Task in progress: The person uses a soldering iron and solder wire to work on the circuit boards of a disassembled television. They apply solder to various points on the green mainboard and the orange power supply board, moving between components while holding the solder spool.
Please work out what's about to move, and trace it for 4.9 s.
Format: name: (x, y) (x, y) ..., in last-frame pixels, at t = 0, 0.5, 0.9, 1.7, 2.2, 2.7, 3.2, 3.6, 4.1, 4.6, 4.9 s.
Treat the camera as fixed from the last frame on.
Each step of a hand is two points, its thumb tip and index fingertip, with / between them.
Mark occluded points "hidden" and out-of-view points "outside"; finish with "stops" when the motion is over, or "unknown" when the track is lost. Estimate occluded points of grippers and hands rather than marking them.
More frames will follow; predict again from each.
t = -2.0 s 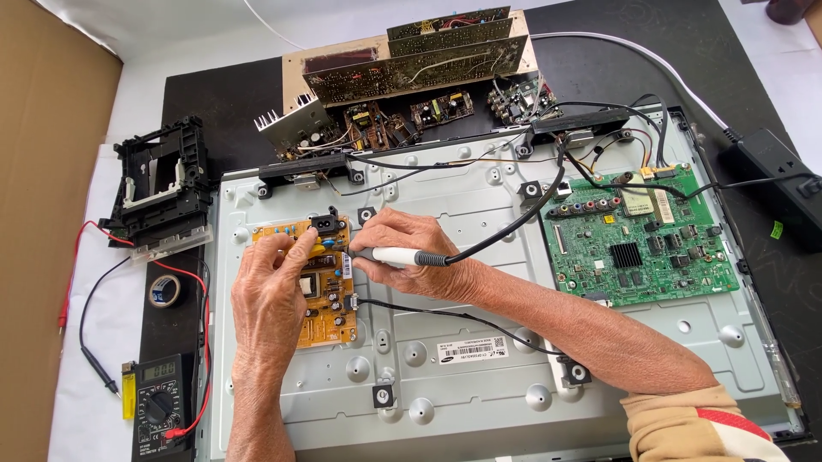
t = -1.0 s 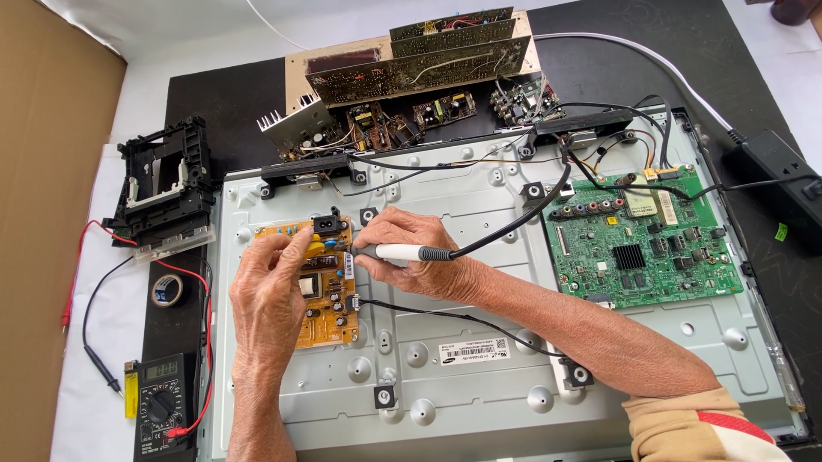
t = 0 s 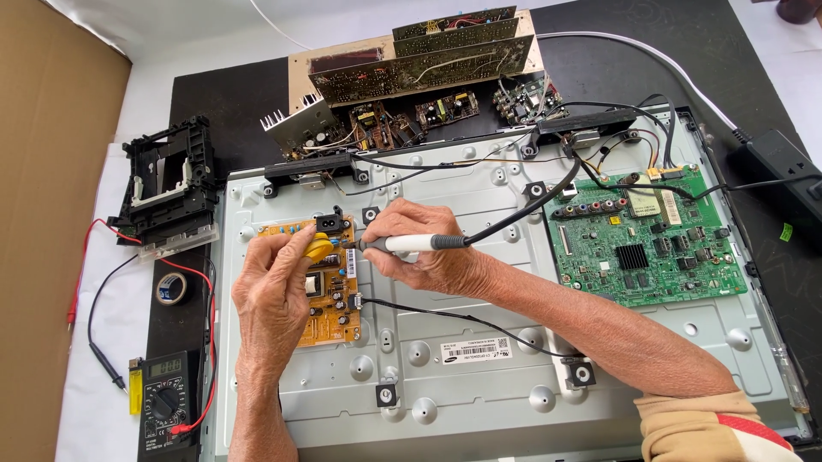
white and grey soldering iron: (407, 243) (414, 234) (413, 234) (414, 234) (414, 234) (413, 232) (413, 232) (415, 226) stops
left hand: (303, 254)/(312, 226) (316, 257)/(326, 231) (318, 255)/(328, 228) (319, 256)/(333, 229) (322, 253)/(334, 227) (318, 253)/(332, 227) (319, 252)/(333, 226) (318, 254)/(332, 228) (314, 254)/(329, 229) (313, 254)/(321, 228) (313, 254)/(321, 228)
right hand: (363, 247)/(365, 242) (371, 240)/(373, 237) (371, 240)/(373, 236) (370, 241)/(373, 235) (371, 240)/(374, 237) (372, 240)/(372, 237) (370, 239)/(372, 233) (372, 235)/(373, 228) stops

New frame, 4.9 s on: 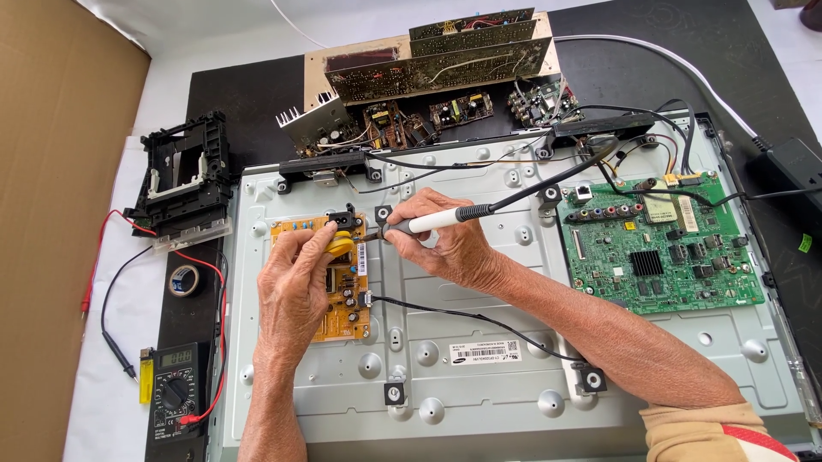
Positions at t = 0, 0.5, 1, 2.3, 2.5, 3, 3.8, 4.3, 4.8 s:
left hand: (326, 250)/(334, 225) (323, 248)/(326, 220) (323, 250)/(326, 224) (322, 254)/(310, 233) (322, 256)/(310, 236) (317, 249)/(318, 229) (318, 251)/(323, 232) stops

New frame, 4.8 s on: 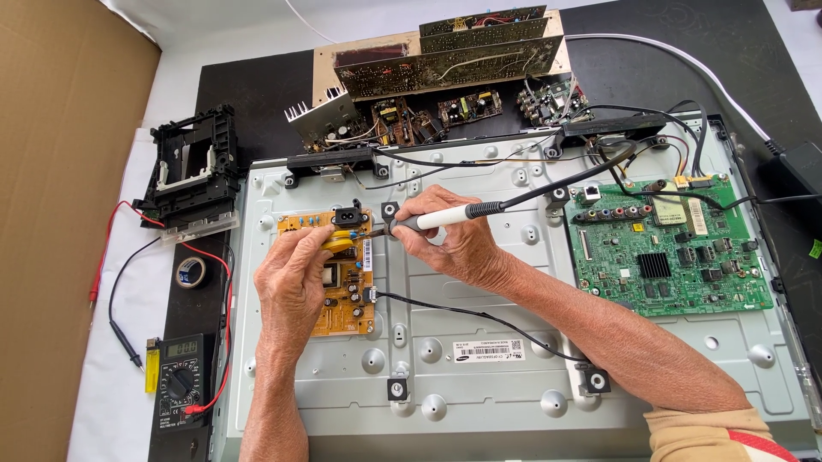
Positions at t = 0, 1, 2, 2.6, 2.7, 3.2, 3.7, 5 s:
white and grey soldering iron: (441, 217) (439, 223) (437, 225) (436, 227) (436, 227) (434, 237) (433, 239) (513, 298)
yellow solder wire spool: (338, 240) (340, 243) (338, 243) (340, 242) (339, 242) (339, 240) (338, 240) (339, 285)
left hand: (326, 246)/(333, 227) (329, 249)/(336, 228) (328, 248)/(333, 227) (328, 248)/(335, 227) (328, 248)/(335, 227) (329, 248)/(331, 227) (330, 249)/(331, 227) (334, 292)/(330, 270)
right hand: (394, 227)/(397, 218) (393, 230)/(397, 223) (393, 232)/(395, 225) (392, 232)/(395, 225) (392, 231)/(395, 226) (386, 241)/(389, 235) (387, 244)/(390, 237) (441, 301)/(443, 292)

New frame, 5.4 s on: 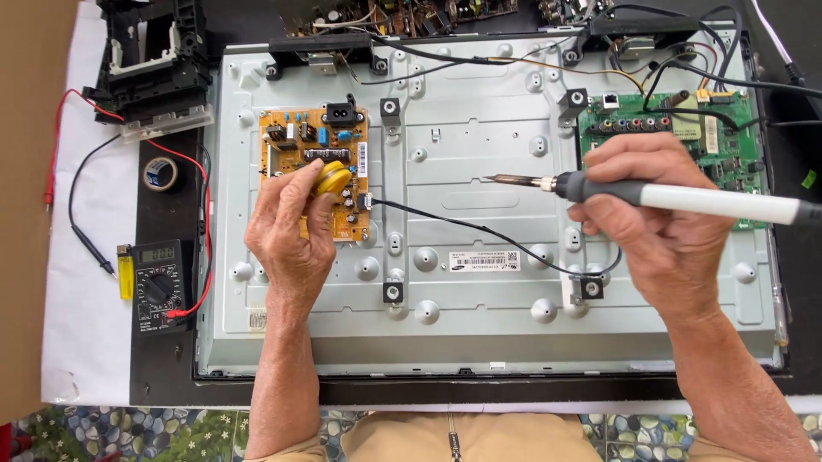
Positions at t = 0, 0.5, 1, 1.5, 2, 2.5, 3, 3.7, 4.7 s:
white and grey soldering iron: (700, 200) outside outside outside outside (809, 209) (801, 210) (804, 206) (808, 206)
yellow solder wire spool: (331, 178) (338, 183) (448, 231) (551, 216) (589, 202) (595, 195) stops
left hand: (325, 187)/(316, 163) (329, 190)/(324, 168) (439, 245)/(440, 210) (546, 223)/(552, 196) (586, 206)/(589, 185) (591, 196)/(597, 182) stops
right hand: (590, 197)/(596, 176) (769, 258)/(768, 229) (821, 229)/(818, 206) (738, 170)/(749, 162) (731, 189)/(740, 181) (710, 195)/(720, 186) (702, 195)/(711, 188) (707, 193)/(715, 186) (710, 192)/(719, 183)

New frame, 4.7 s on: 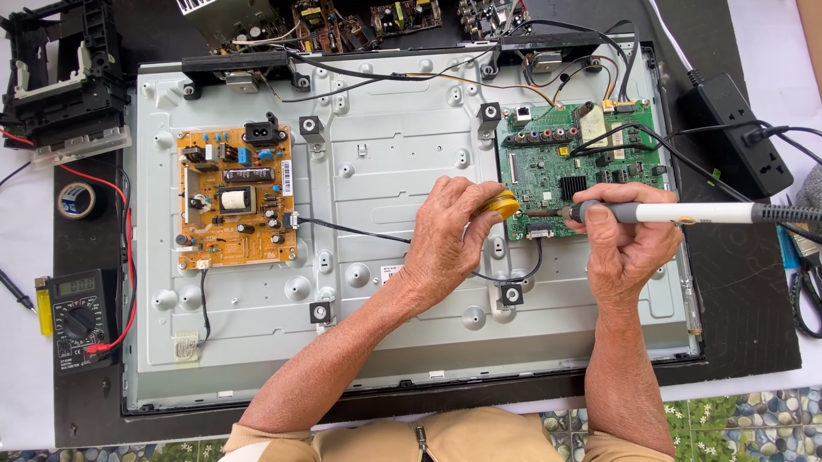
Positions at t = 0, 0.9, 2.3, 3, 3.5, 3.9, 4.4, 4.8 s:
white and grey soldering iron: (678, 212) (677, 215) (699, 215) (705, 212) (697, 214) (702, 211) (562, 179) (391, 146)
yellow solder wire spool: (502, 205) (502, 205) (500, 204) (513, 219) (511, 225) (506, 225) (266, 210) (231, 228)
left hand: (500, 209)/(502, 191) (499, 209)/(501, 191) (496, 207)/(500, 191) (504, 220)/(514, 201) (505, 226)/(513, 206) (498, 227)/(508, 207) (255, 216)/(244, 190) (222, 234)/(205, 211)
right hand: (599, 201)/(609, 192) (598, 203)/(608, 194) (618, 205)/(630, 195) (626, 209)/(637, 195) (620, 207)/(628, 196) (620, 207)/(630, 195) (464, 205)/(478, 174) (322, 196)/(322, 170)

